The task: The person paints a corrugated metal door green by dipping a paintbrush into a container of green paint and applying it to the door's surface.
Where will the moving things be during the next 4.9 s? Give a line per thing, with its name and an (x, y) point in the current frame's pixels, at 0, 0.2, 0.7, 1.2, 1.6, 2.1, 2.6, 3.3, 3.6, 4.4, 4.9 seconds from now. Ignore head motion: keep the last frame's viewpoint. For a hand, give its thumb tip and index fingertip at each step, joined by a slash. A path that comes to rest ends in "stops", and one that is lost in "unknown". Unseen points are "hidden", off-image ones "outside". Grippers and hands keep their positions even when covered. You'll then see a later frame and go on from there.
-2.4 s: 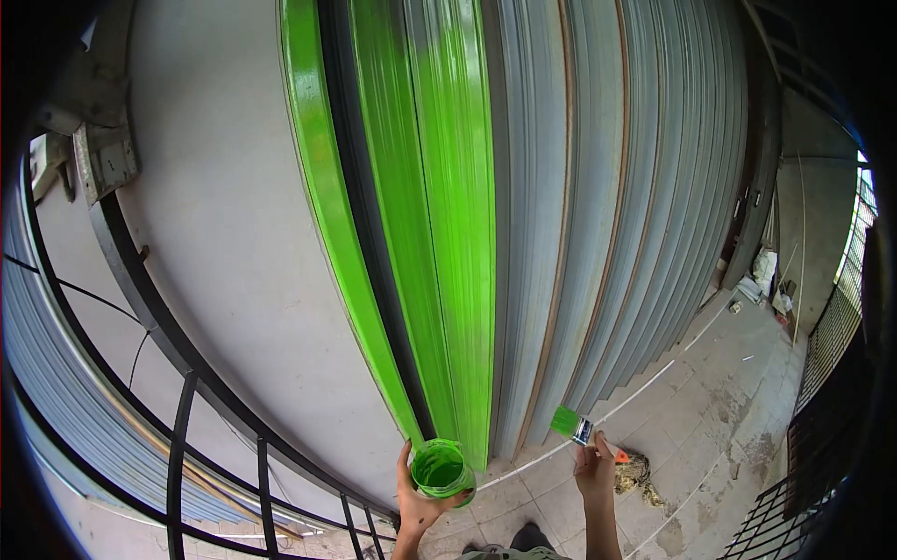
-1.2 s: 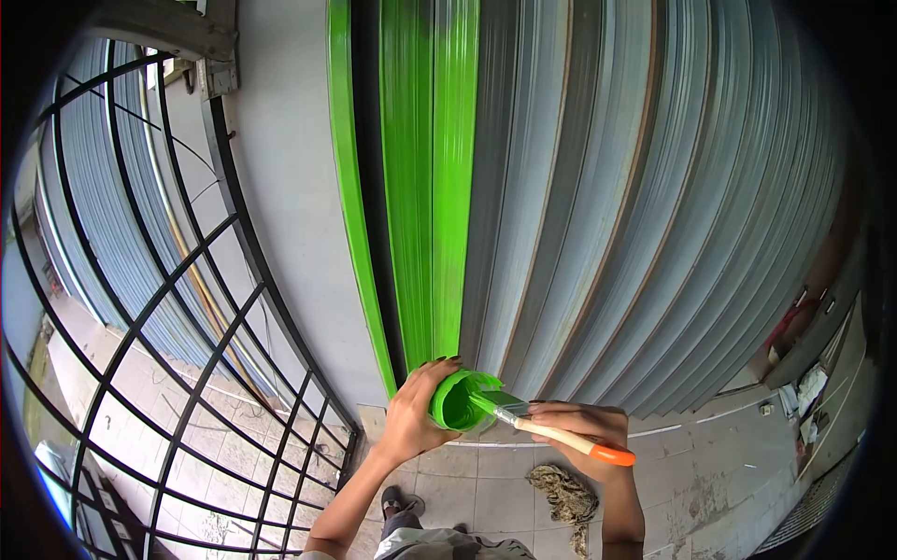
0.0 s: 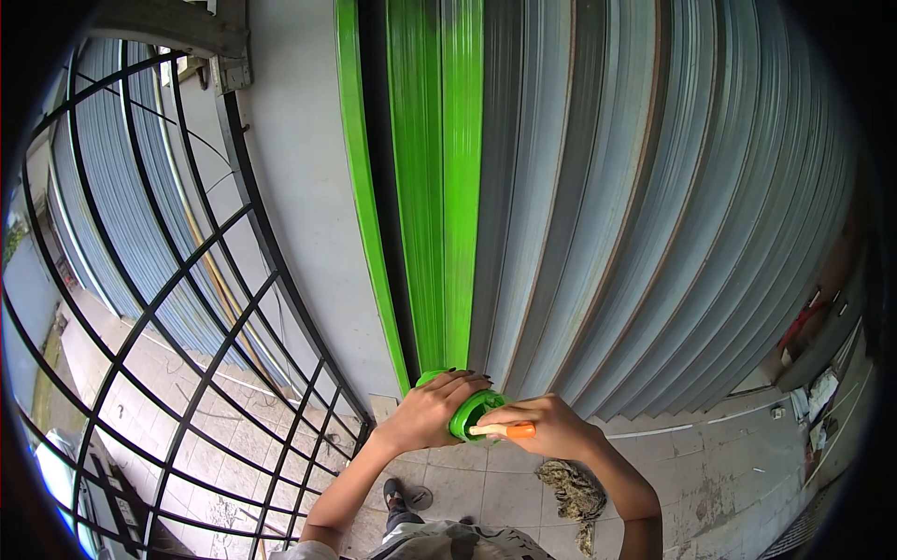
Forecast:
green paint container: (469, 410) (475, 414) (481, 416) (479, 418) (475, 419) (471, 434) (463, 440) (464, 417) (464, 389) (407, 331) (403, 307)
paintbrush with orange-tipped handle: (498, 430) (500, 435) (518, 429) (522, 426) (512, 429) (514, 438) (504, 430) (512, 429) (511, 402) (425, 352) (405, 321)
left hand: (475, 429)/(484, 386) (480, 434)/(491, 390) (470, 441)/(489, 385) (473, 441)/(490, 388) (472, 440)/(490, 391) (465, 460)/(471, 405) (462, 466)/(455, 416) (478, 440)/(453, 396) (483, 413)/(458, 367) (413, 353)/(404, 311) (410, 325)/(398, 289)
right hand: (495, 436)/(480, 428) (498, 444)/(481, 433) (506, 441)/(499, 429) (498, 432)/(505, 423) (489, 431)/(505, 427) (498, 434)/(508, 438) (502, 416)/(502, 426) (527, 424)/(520, 419) (519, 400)/(515, 395) (420, 365)/(418, 340) (404, 327)/(399, 314)

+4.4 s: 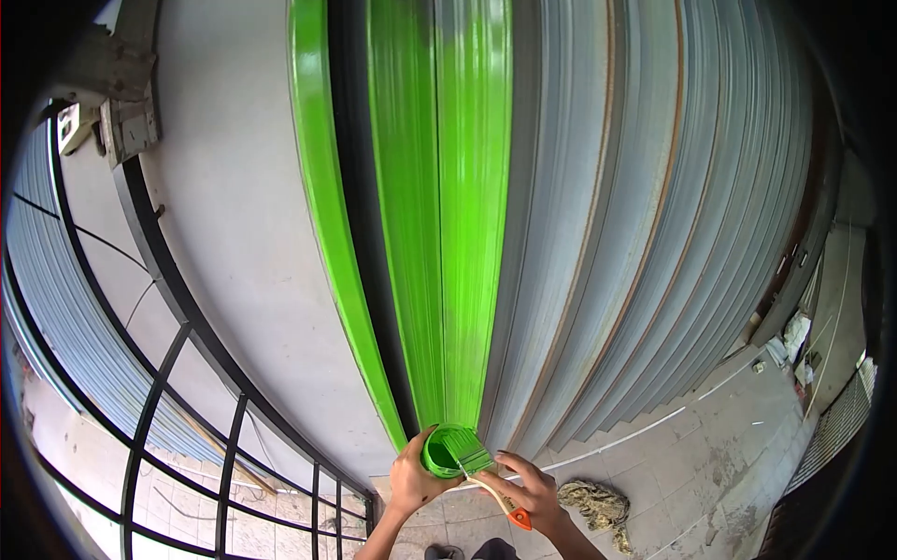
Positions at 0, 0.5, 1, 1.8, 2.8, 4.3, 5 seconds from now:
green paint container: (447, 452) (429, 421) (414, 425) (406, 467) (401, 472) (403, 478) (399, 468)
paintbrush with orange-tipped handle: (489, 480) (453, 451) (440, 436) (440, 365) (435, 373) (456, 412) (461, 410)
left hand: (462, 474)/(434, 429) (444, 441)/(414, 400) (427, 447)/(401, 408) (413, 487)/(396, 450) (410, 491)/(393, 455) (409, 499)/(396, 461) (405, 487)/(391, 448)
right hand: (484, 493)/(480, 472) (452, 457)/(443, 447) (433, 445)/(426, 430) (438, 372)/(434, 364) (435, 375)/(433, 375) (455, 416)/(452, 415) (457, 417)/(456, 417)

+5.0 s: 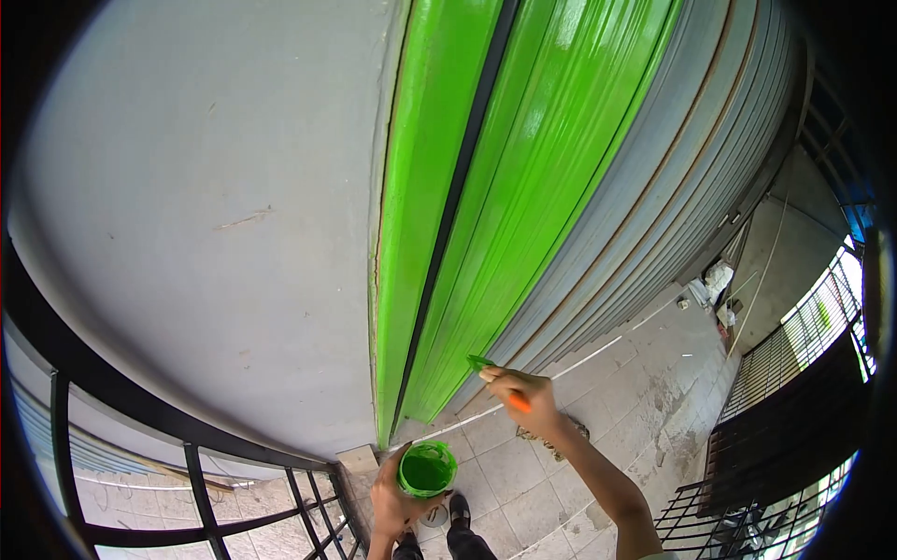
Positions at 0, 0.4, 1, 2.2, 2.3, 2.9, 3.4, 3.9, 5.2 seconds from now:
green paint container: (428, 470) (448, 442) (467, 444) (440, 461) (440, 465) (440, 481) (437, 482) stops
paintbrush with orange-tipped handle: (499, 382) (532, 485) (510, 485) (482, 374) (485, 356) (465, 377) (486, 353) (472, 359) (450, 348)
left hand: (443, 491)/(409, 447) (452, 462)/(448, 417) (462, 465)/(483, 423) (460, 485)/(425, 440) (459, 490)/(425, 445) (456, 503)/(423, 461) stops
right hand: (494, 392)/(496, 392) (519, 494)/(513, 490) (499, 491)/(490, 486) (481, 376)/(482, 380) (482, 360)/(486, 365) (461, 381)/(467, 386) (478, 355)/(483, 362) (462, 368)/(466, 373) (441, 355)/(448, 358)

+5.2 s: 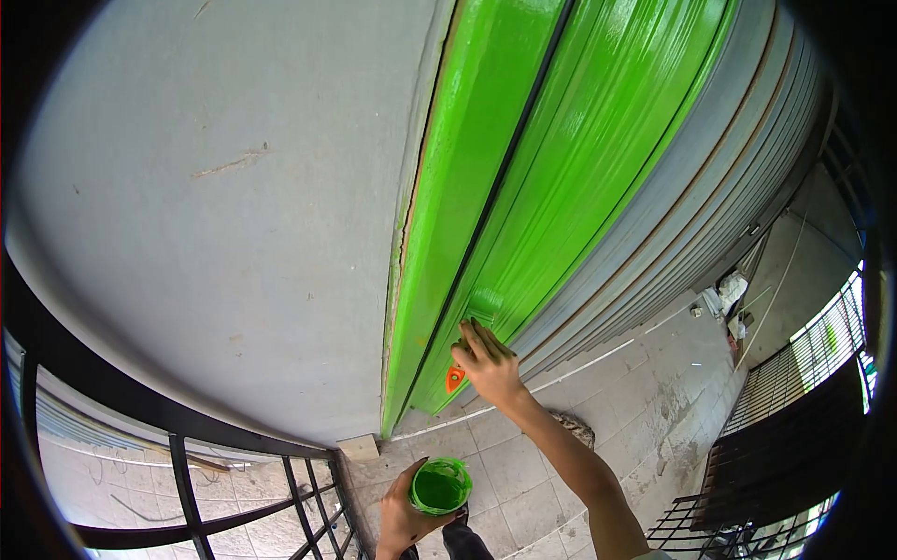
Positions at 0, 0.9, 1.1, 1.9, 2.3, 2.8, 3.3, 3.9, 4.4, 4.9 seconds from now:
green paint container: (440, 487) (445, 487) (445, 488) (474, 464) (475, 462) (485, 473) (485, 476) (464, 462) (436, 452) (440, 470)
paintbrush with orange-tipped handle: (469, 340) (471, 341) (453, 368) (550, 521) (546, 520) (521, 515) (529, 519) (540, 448) (568, 379) (503, 306)
left hand: (456, 512)/(425, 463) (459, 515)/(428, 464) (459, 516)/(427, 464) (469, 486)/(478, 435) (464, 484)/(483, 431) (479, 504)/(501, 441) (475, 504)/(494, 443) (474, 493)/(452, 424) (457, 481)/(413, 424) (459, 500)/(419, 444)
right hand: (459, 347)/(467, 351) (463, 346)/(467, 350) (456, 375)/(452, 374) (538, 523)/(532, 524) (532, 524)/(528, 523) (517, 520)/(500, 522) (517, 524)/(505, 522) (551, 445)/(556, 434) (561, 390)/(565, 388) (485, 317)/(490, 320)

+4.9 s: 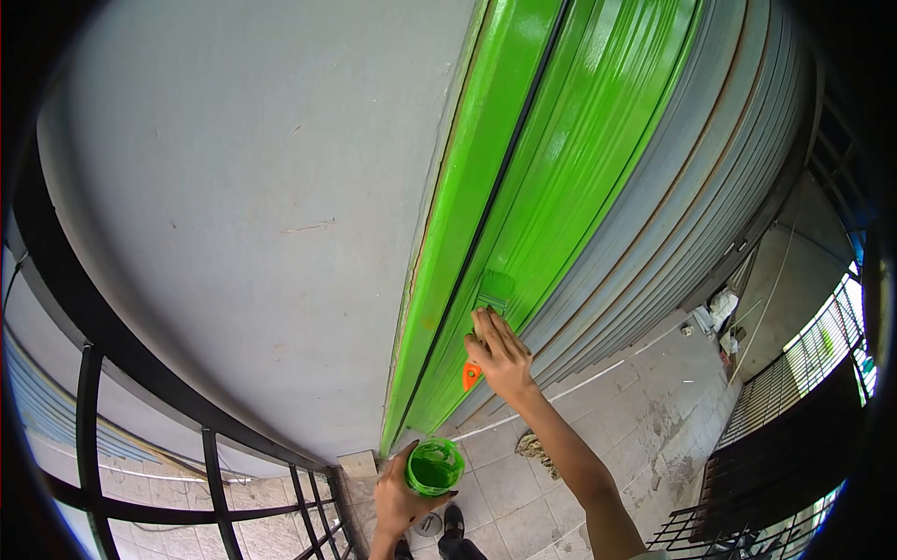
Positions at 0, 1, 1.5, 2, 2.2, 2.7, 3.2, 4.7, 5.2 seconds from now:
green paint container: (435, 468) (426, 475) (423, 476) (423, 470) (431, 461) (423, 452) stops
paintbrush with orange-tipped handle: (485, 329) (453, 372) (452, 378) (488, 375) (459, 400) (472, 375) (448, 408) (450, 404) (438, 423)
left hand: (451, 494)/(417, 446) (443, 501)/(410, 451) (442, 497)/(405, 456) (437, 480)/(413, 454) (438, 472)/(421, 448) (431, 466)/(421, 444) stops
right hand: (471, 338)/(475, 341) (452, 376)/(450, 374) (450, 383)/(447, 382) (482, 380)/(482, 383) (452, 403)/(458, 403) (465, 375)/(469, 379) (456, 405)/(450, 407) (456, 403)/(450, 405) (437, 423)/(435, 424)

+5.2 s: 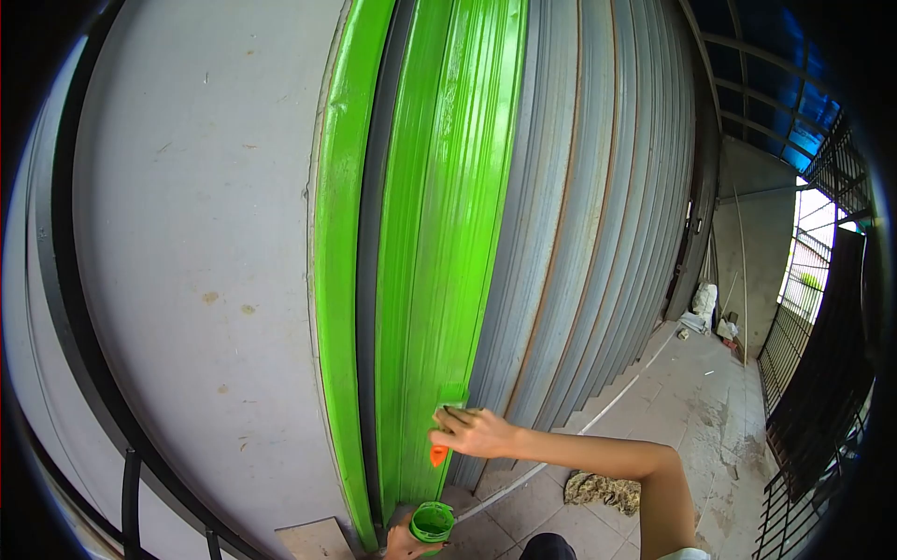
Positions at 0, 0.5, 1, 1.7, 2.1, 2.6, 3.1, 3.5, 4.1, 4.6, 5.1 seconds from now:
paintbrush with orange-tipped handle: (444, 423) (465, 309) (446, 316) (444, 319) (436, 433) (444, 306) (420, 296) (415, 443) (419, 370) (420, 142) (396, 246)
right hand: (443, 424)/(440, 424) (456, 318)/(461, 320) (463, 322)/(446, 319) (459, 317)/(445, 317) (433, 428)/(435, 428) (443, 310)/(442, 314) (439, 299)/(421, 296) (423, 430)/(411, 427) (430, 358)/(411, 362) (433, 162)/(415, 155) (431, 256)/(397, 245)

